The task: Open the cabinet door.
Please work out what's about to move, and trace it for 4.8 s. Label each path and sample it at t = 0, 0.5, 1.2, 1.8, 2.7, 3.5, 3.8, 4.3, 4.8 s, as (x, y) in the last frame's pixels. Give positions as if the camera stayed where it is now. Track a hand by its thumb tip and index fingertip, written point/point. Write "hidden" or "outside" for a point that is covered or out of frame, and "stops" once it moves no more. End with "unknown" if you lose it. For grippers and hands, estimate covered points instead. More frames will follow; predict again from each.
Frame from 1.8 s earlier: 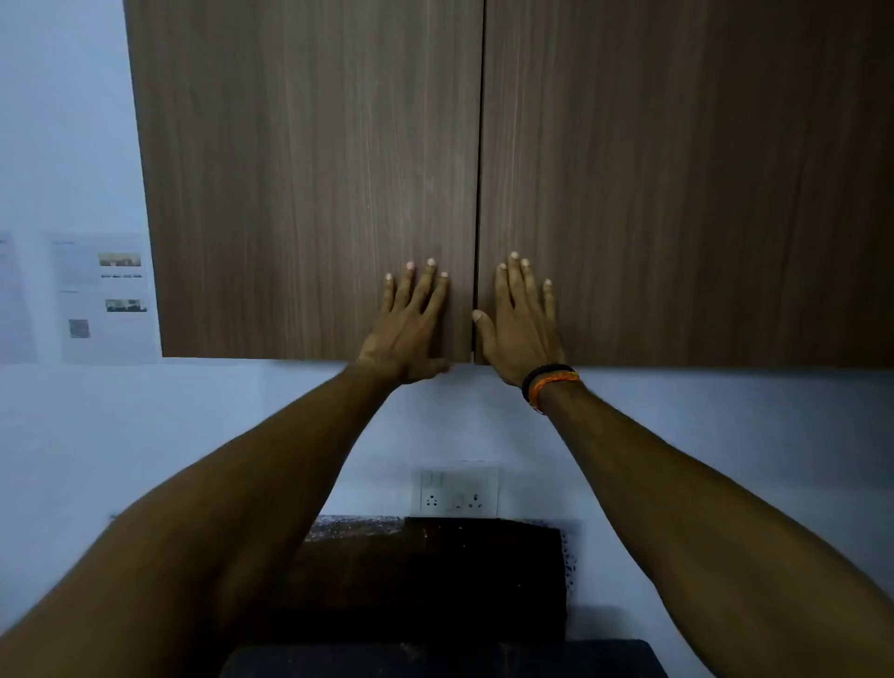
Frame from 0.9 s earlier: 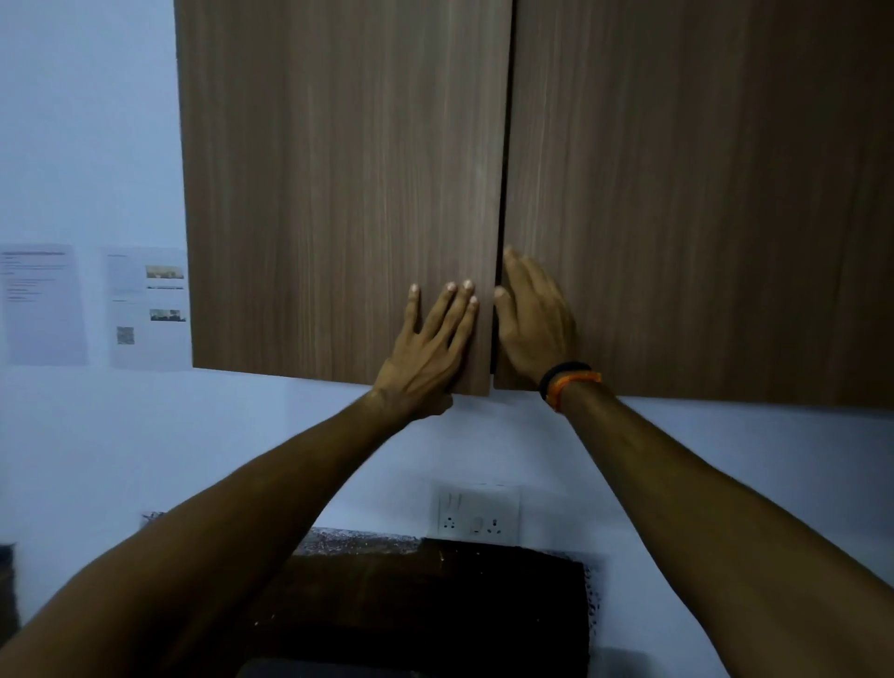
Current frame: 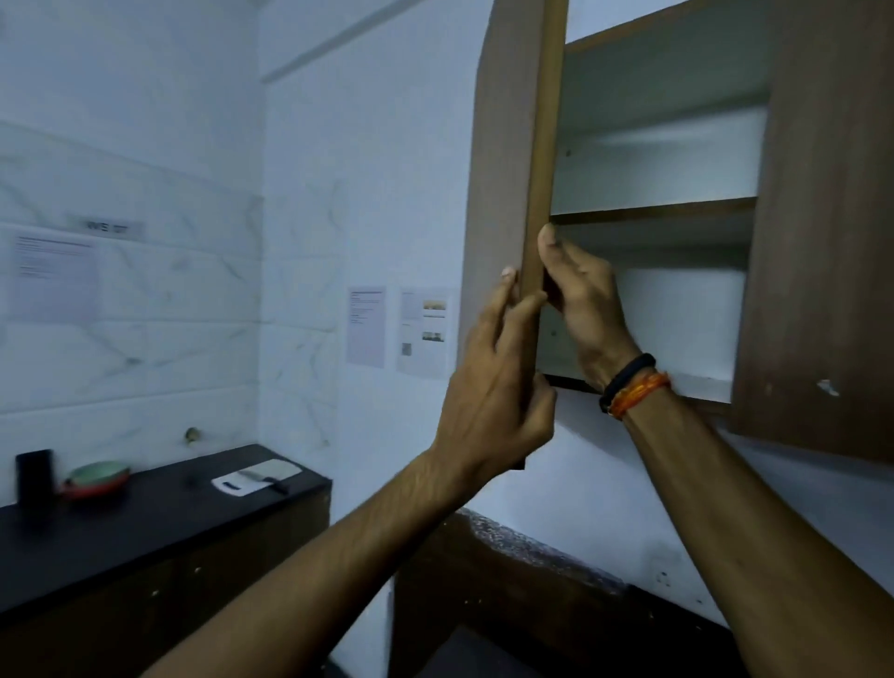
wooden cabinet door: (506, 210) (403, 216) (367, 206) (366, 214) (473, 284) stops
wooden cabinet door: (824, 224) hidden hidden hidden outside outside outside outside outside
left hand: (536, 375)/(539, 291) (315, 342)/(299, 274) (252, 346)/(235, 289) (297, 357)/(306, 289) (730, 417)/(730, 371) (755, 380)/(747, 341) (781, 352)/(797, 363) outside unknown
right hand: (542, 239)/(513, 242) (338, 260)/(358, 210) (288, 315)/(293, 266) (385, 330)/(373, 282) (823, 347)/(817, 276) (824, 365)/(850, 306) (782, 283)/(893, 227) outside unknown

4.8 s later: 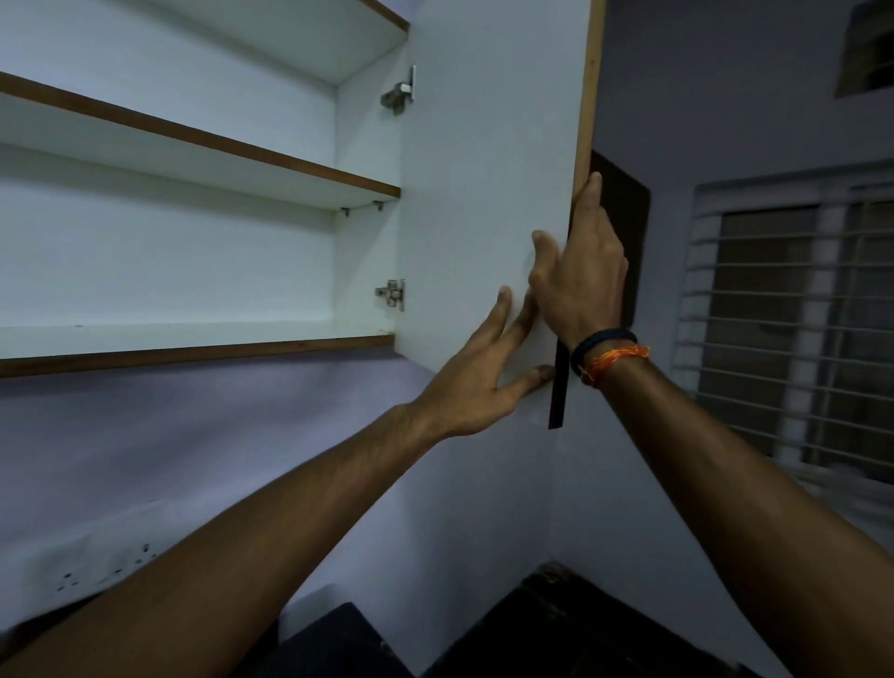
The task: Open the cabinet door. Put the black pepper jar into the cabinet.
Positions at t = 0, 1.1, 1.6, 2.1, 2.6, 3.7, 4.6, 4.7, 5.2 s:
wooden cabinet door: (496, 189) (525, 208) (531, 242) (531, 242) hidden hidden hidden hidden hidden
left hand: (552, 363)/(529, 287) (556, 396)/(577, 325) (404, 427)/(413, 366) (179, 585)/(181, 510) outside outside outside outside outside
right hand: (542, 230)/(604, 170) (616, 294)/(615, 229) (453, 352)/(441, 304) (241, 513)/(227, 462) outside outside outside outside outside

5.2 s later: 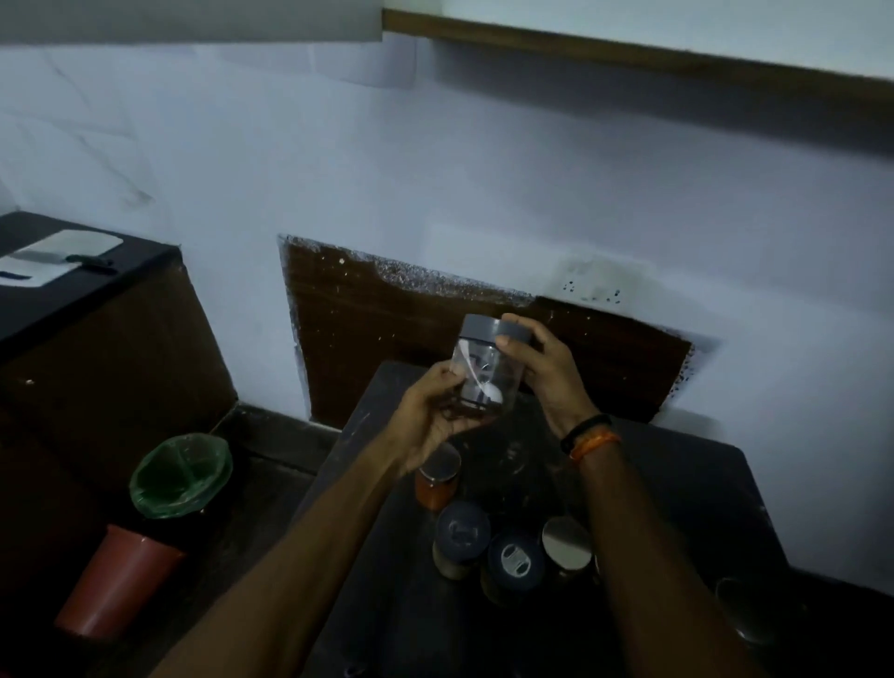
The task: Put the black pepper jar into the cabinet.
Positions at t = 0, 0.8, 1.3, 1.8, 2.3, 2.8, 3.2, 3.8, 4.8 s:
grey-lidded black pepper jar: (487, 365) (606, 259) (690, 29) outside outside outside outside outside outside
left hand: (466, 375)/(478, 368) (615, 310)/(574, 246) (670, 103)/outside outside outside outside outside outside outside
right hand: (496, 342)/(503, 322) (642, 220)/(631, 209) outside outside outside outside outside/(596, 44) (594, 6)/(598, 45) (592, 15)/(601, 49)

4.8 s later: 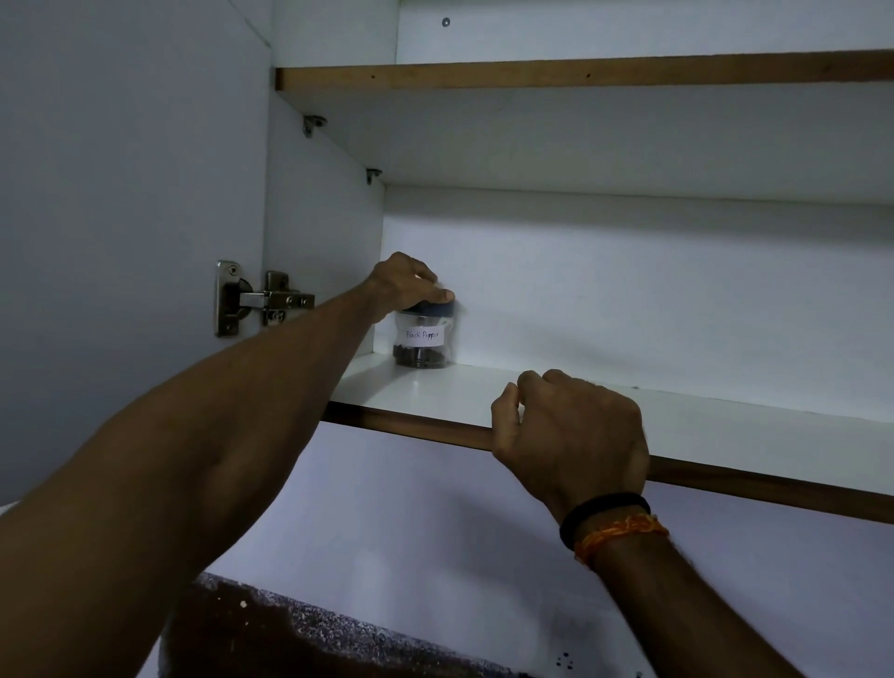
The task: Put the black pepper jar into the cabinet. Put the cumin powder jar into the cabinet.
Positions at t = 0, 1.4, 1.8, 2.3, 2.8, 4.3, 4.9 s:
left hand: (451, 298)/(435, 289) outside outside outside outside outside outside
right hand: (516, 392)/(535, 428) outside outside outside outside outside outside/(558, 636)

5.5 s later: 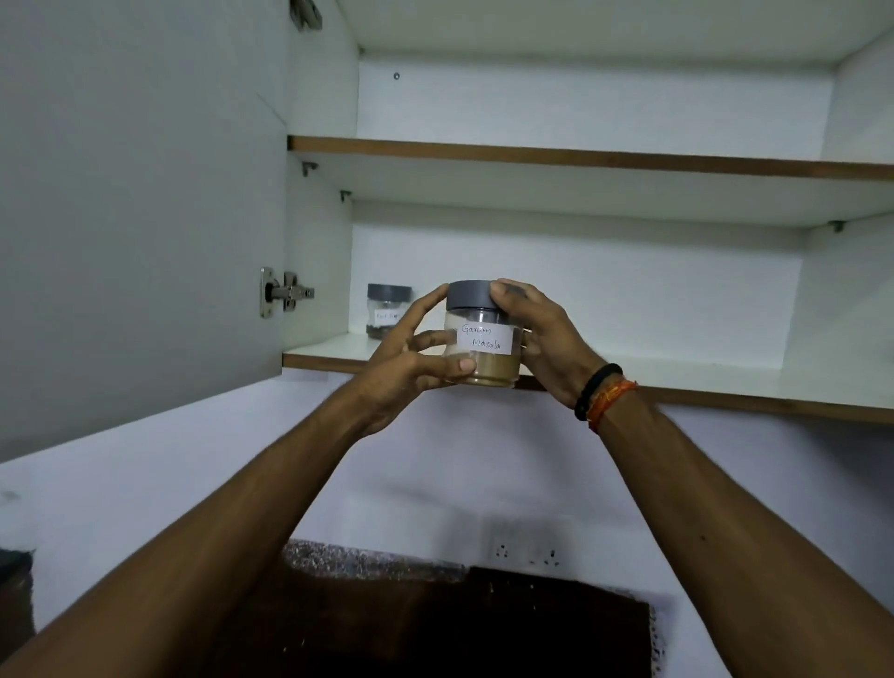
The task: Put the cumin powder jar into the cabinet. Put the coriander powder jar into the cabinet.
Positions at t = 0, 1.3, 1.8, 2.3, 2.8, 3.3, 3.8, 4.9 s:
grey-lidded jar of brown spice powder (garam masala label): (482, 334) (452, 299) (446, 319) (441, 317) (437, 317) (434, 327) stops
left hand: (474, 373)/(456, 290) (453, 276)/(451, 275) (451, 301)/(447, 295) (440, 303)/(438, 300) (435, 303)/(433, 299) (441, 296)/(441, 271) (470, 381)/(474, 369) outside
right hand: (494, 288)/(485, 291) (495, 323)/(491, 335) (469, 340)/(479, 360) (468, 341)/(477, 362) (467, 339)/(478, 357) (470, 342)/(481, 359) (491, 417)/(489, 373) outside

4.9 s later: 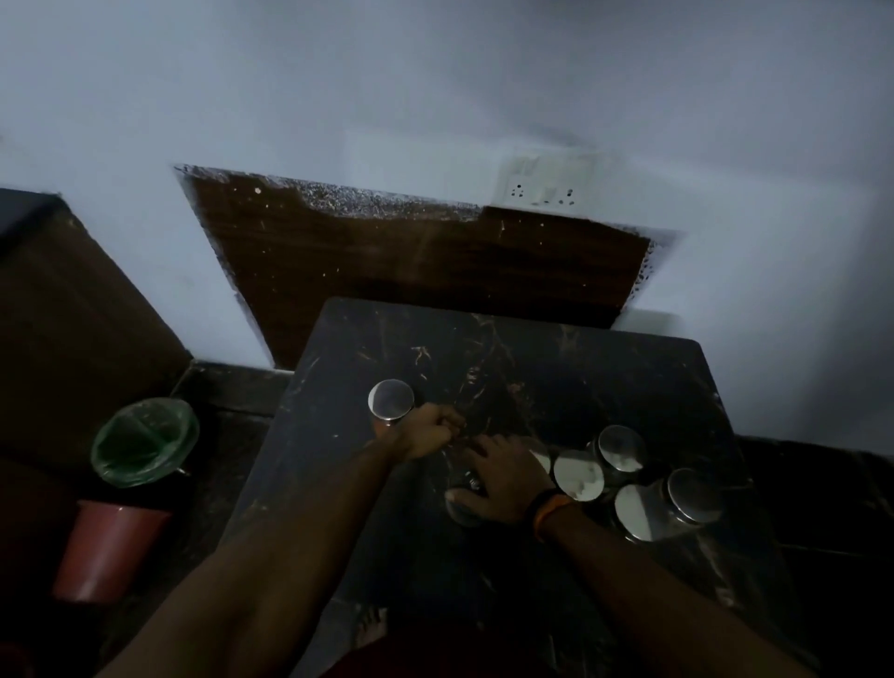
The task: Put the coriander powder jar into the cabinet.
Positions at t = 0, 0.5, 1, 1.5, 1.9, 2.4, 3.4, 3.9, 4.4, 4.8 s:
grey-lidded coriander powder jar: (471, 496) (465, 496) (448, 378) (475, 280) (493, 243) (509, 196) outside outside outside outside
left hand: (444, 437)/(461, 428) (431, 435)/(446, 429) (420, 367)/(444, 371) (438, 292)/(453, 280) (473, 271)/(452, 225) (477, 210)/(469, 155) outside outside outside outside
right hand: (448, 492)/(456, 455) (454, 508)/(459, 455) (468, 385)/(442, 321) (504, 262)/(489, 228) (510, 207)/(508, 189) (543, 148)/(522, 136) outside outside outside outside

